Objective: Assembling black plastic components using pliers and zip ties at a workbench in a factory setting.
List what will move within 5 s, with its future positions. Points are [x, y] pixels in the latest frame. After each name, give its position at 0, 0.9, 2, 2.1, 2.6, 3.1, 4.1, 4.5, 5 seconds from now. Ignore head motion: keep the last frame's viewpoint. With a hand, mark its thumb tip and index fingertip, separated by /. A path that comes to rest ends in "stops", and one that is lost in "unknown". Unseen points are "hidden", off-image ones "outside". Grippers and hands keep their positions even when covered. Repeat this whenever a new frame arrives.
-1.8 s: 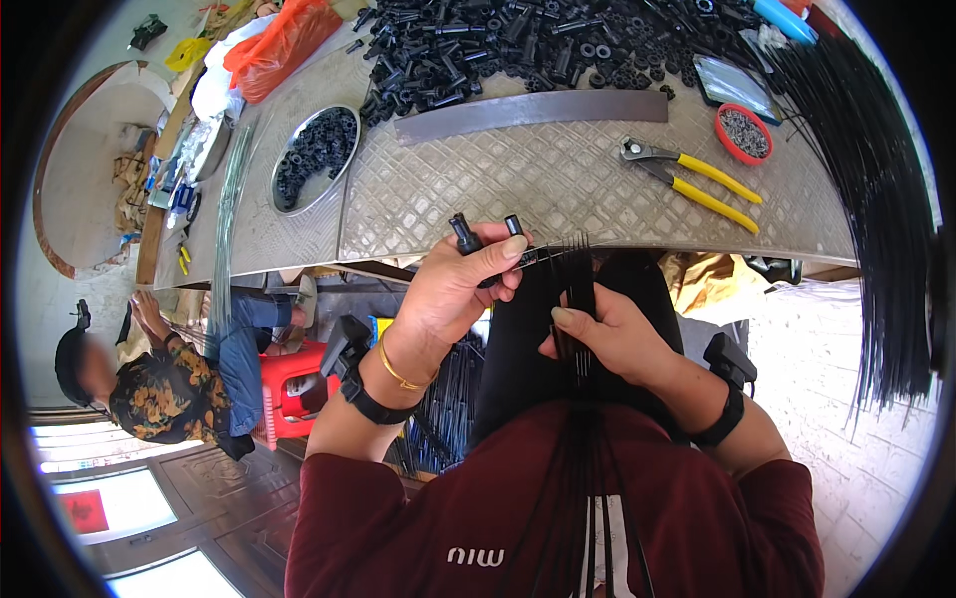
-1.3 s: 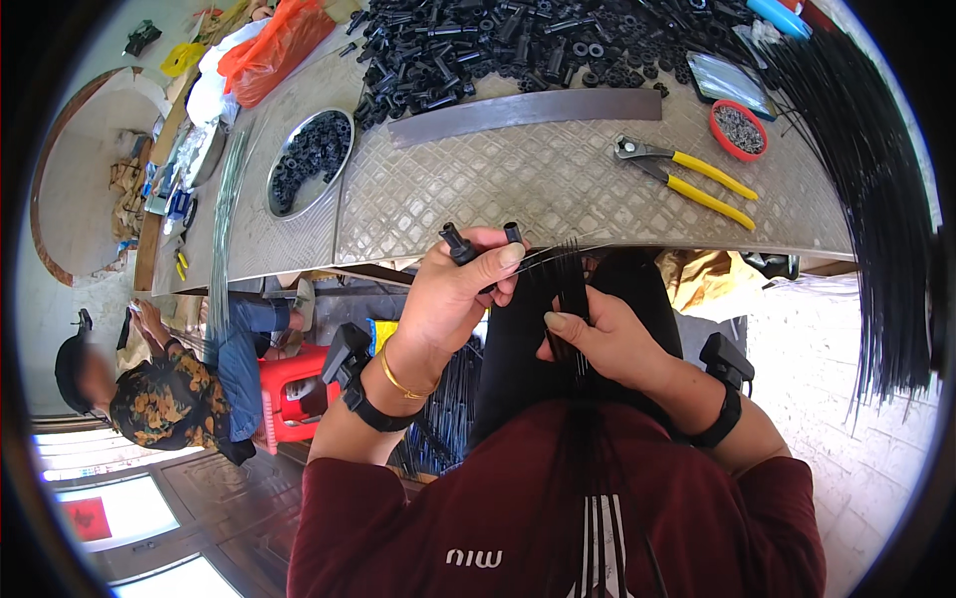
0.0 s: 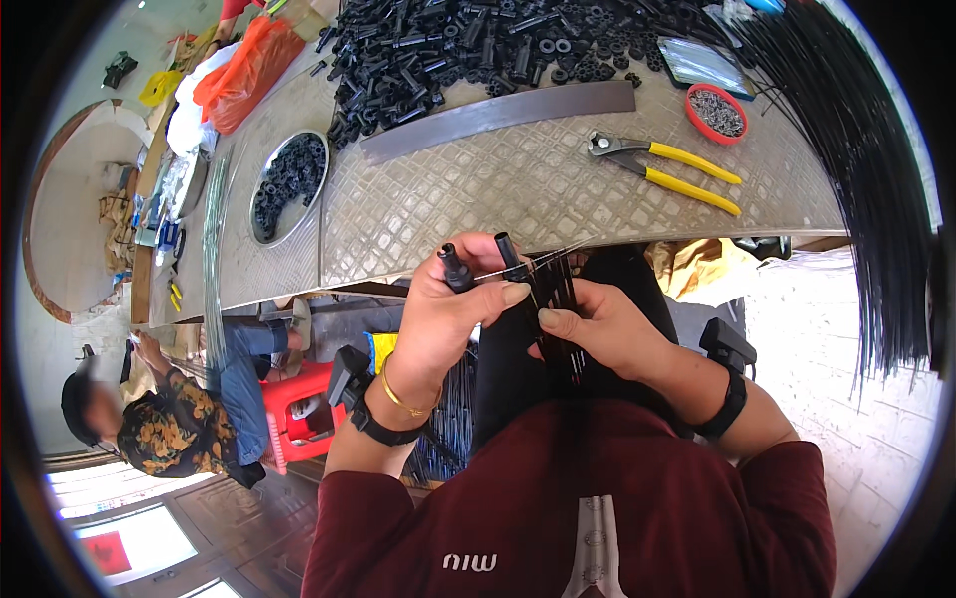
bundle of thin black ribs: [559, 323] [568, 297] [579, 345] [582, 336] [580, 341] [573, 343] [578, 342] [572, 322] [538, 308]
black plastic runner sleeve: [456, 269] [479, 247] [451, 327] [465, 320] hidden hidden hidden hidden hidden
short black plastic tube: [508, 253] [530, 235] [561, 235] [562, 232] [553, 225] [516, 223] [559, 228] [588, 205] [540, 199]
left hand: [515, 288]/[503, 249] [533, 267]/[525, 238] [458, 328]/[462, 328] [469, 320]/[471, 320] [475, 212]/[477, 210] [483, 290]/[494, 295] [450, 273]/[458, 274] [441, 267]/[447, 266] [453, 298]/[462, 300]
right hand: [542, 314]/[533, 314] [553, 281]/[536, 272] [572, 289]/[551, 255] [573, 287]/[553, 252] [563, 287]/[558, 240] [537, 281]/[532, 232] [563, 297]/[567, 244] [579, 270]/[582, 226] [542, 255]/[539, 265]

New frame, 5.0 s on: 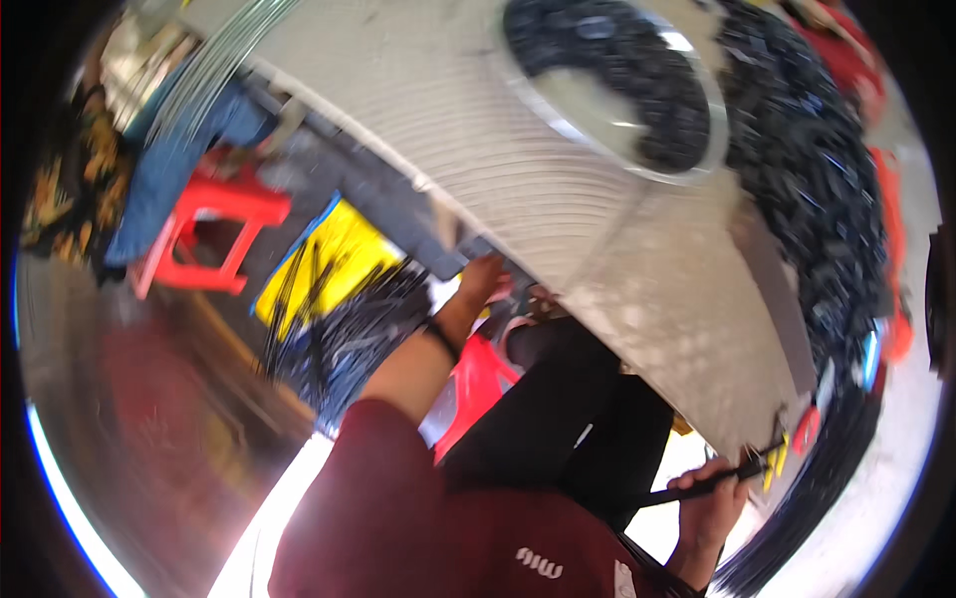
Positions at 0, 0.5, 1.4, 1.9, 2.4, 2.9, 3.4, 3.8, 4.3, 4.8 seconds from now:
bundle of thin black ribs: [687, 492] [671, 517] [694, 514] [678, 518] [684, 510] [686, 520] [696, 532] [690, 537] [701, 551] [702, 532]
black plastic runner sleeve: hidden hidden [815, 394] [770, 461] [760, 456] [762, 479] [751, 484] [749, 485] [730, 519] [753, 472]
short black plastic tube: [768, 450] [724, 462] [736, 462] hidden hidden hidden hidden hidden hidden hidden
thin silver tie wire: hidden [716, 472] [730, 476] [721, 475] [723, 465] [722, 480] [731, 495] [726, 499] [729, 522] [740, 496]
left hand: [491, 280]/[492, 285] [790, 439]/[790, 423] [826, 403]/[822, 372] [768, 479]/[776, 443] [748, 483]/[752, 451] [754, 502]/[759, 472] [704, 528]/[776, 452] [709, 527]/[734, 491] [708, 568]/[724, 528] [722, 513]/[758, 474]
right hand: [730, 474]/[714, 466] [695, 502]/[695, 477] [711, 502]/[705, 483] [696, 507]/[684, 488] [702, 501]/[695, 469] [701, 512]/[690, 492] [707, 520]/[698, 492] [700, 526]/[690, 504] [699, 547]/[687, 534] [716, 524]/[726, 479]

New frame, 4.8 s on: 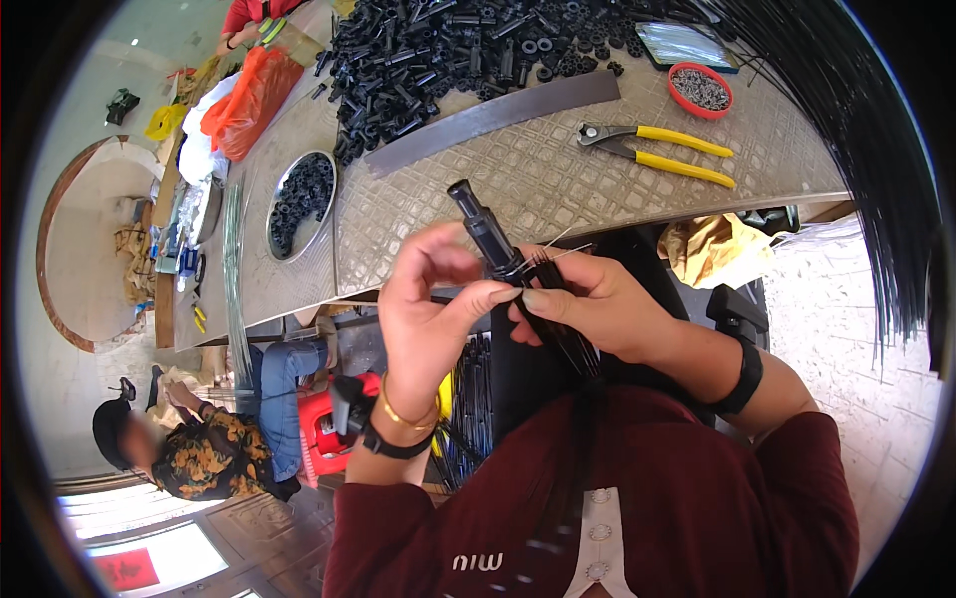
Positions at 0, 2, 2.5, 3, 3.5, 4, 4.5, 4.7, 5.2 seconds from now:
yellow-handled pliers: [644, 147] [644, 147] [644, 147] [644, 147] [644, 147] [644, 147] [644, 147] [644, 147] [664, 163]
bundle of thin black ribs: [559, 317] [520, 297] [516, 317] [439, 314] [442, 307] [460, 301] [480, 299] [472, 295] [468, 302]
black plastic runner sleeve: [487, 233] [503, 193] [469, 235] [415, 263] [415, 260] [447, 262] [476, 267] [468, 273] [466, 275]
thin silver tie wire: [544, 251] hidden hidden [459, 279] [462, 273] [492, 274] [513, 279] [506, 282] [509, 295]
left hand: [507, 287]/[473, 234] [517, 247]/[515, 227] [545, 328]/[465, 251] [475, 287]/[454, 271] [473, 282]/[462, 279] [500, 281]/[482, 265] [519, 289]/[507, 274] [516, 291]/[495, 276] [527, 298]/[497, 294]
right hand: [529, 300]/[500, 261] [544, 267]/[551, 248] [504, 288]/[514, 271] [480, 312]/[488, 303] [481, 306]/[502, 296] [527, 288]/[521, 246] [521, 294]/[524, 278] [582, 222]/[587, 192] [673, 236]/[668, 206]

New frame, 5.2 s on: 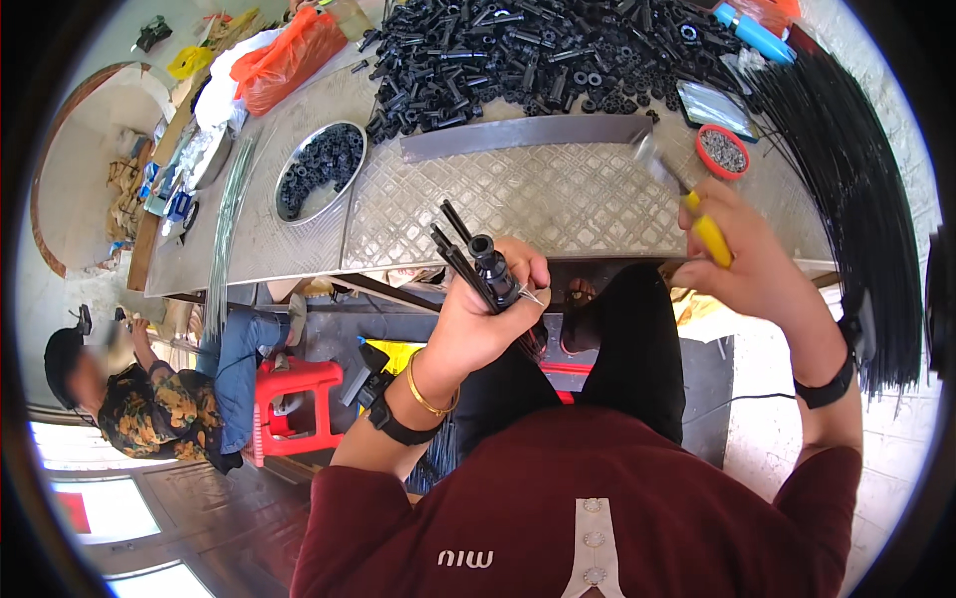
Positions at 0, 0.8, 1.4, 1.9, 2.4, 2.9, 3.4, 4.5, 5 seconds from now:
yellow-handled pliers: [690, 206] [629, 267] [638, 309] [630, 307] [670, 301] [668, 319] [655, 293] [631, 327] [642, 362]
bundle of thin black ribs: [490, 296] [516, 335] [520, 301] [523, 305] [561, 321] [561, 301] [549, 296] [515, 306] [532, 323]
black plastic runner sleeve: [493, 269] [532, 327] [539, 290] [543, 299] [581, 289] [581, 274] [566, 263] [534, 289] [553, 314]
thin silver tie wire: [530, 296] [566, 351] [569, 308] [567, 317] hidden hidden hidden [558, 309] hidden
left hand: [545, 303]/[521, 293] [576, 354]/[588, 310] [573, 317]/[551, 307] [578, 323]/[557, 314] [609, 370]/[589, 285] [614, 347]/[598, 294] [595, 328]/[580, 281] [584, 352]/[567, 298] [588, 380]/[590, 338]
right hand: [686, 270]/[686, 244] [661, 247]/[642, 240] [675, 356]/[653, 323] [668, 339]/[642, 315] [694, 339]/[679, 318] [681, 354]/[644, 316] [708, 307]/[660, 254] [680, 360]/[652, 284] [670, 378]/[670, 392]

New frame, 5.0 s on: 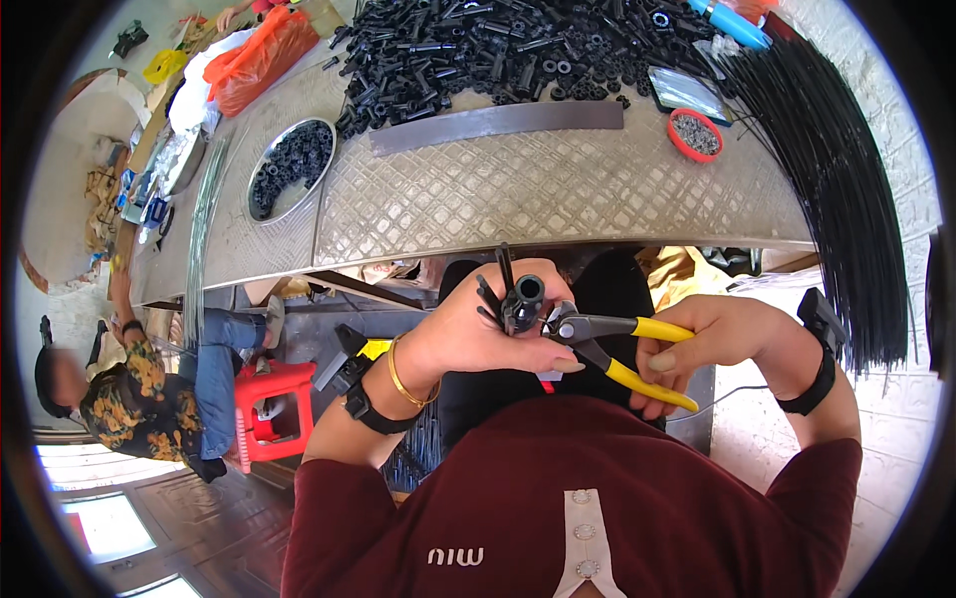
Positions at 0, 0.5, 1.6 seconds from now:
yellow-handled pliers: [618, 347] [622, 346] [596, 241]
bundle of thin black ribs: [503, 311] [506, 317] [451, 232]
black plastic runner sleeve: [524, 300] [524, 312] [445, 201]
left hand: [564, 367]/[564, 323] [569, 368]/[564, 332] [439, 245]/[510, 213]
right hand: [648, 362]/[649, 377] [653, 367]/[654, 374] [657, 255]/[639, 221]

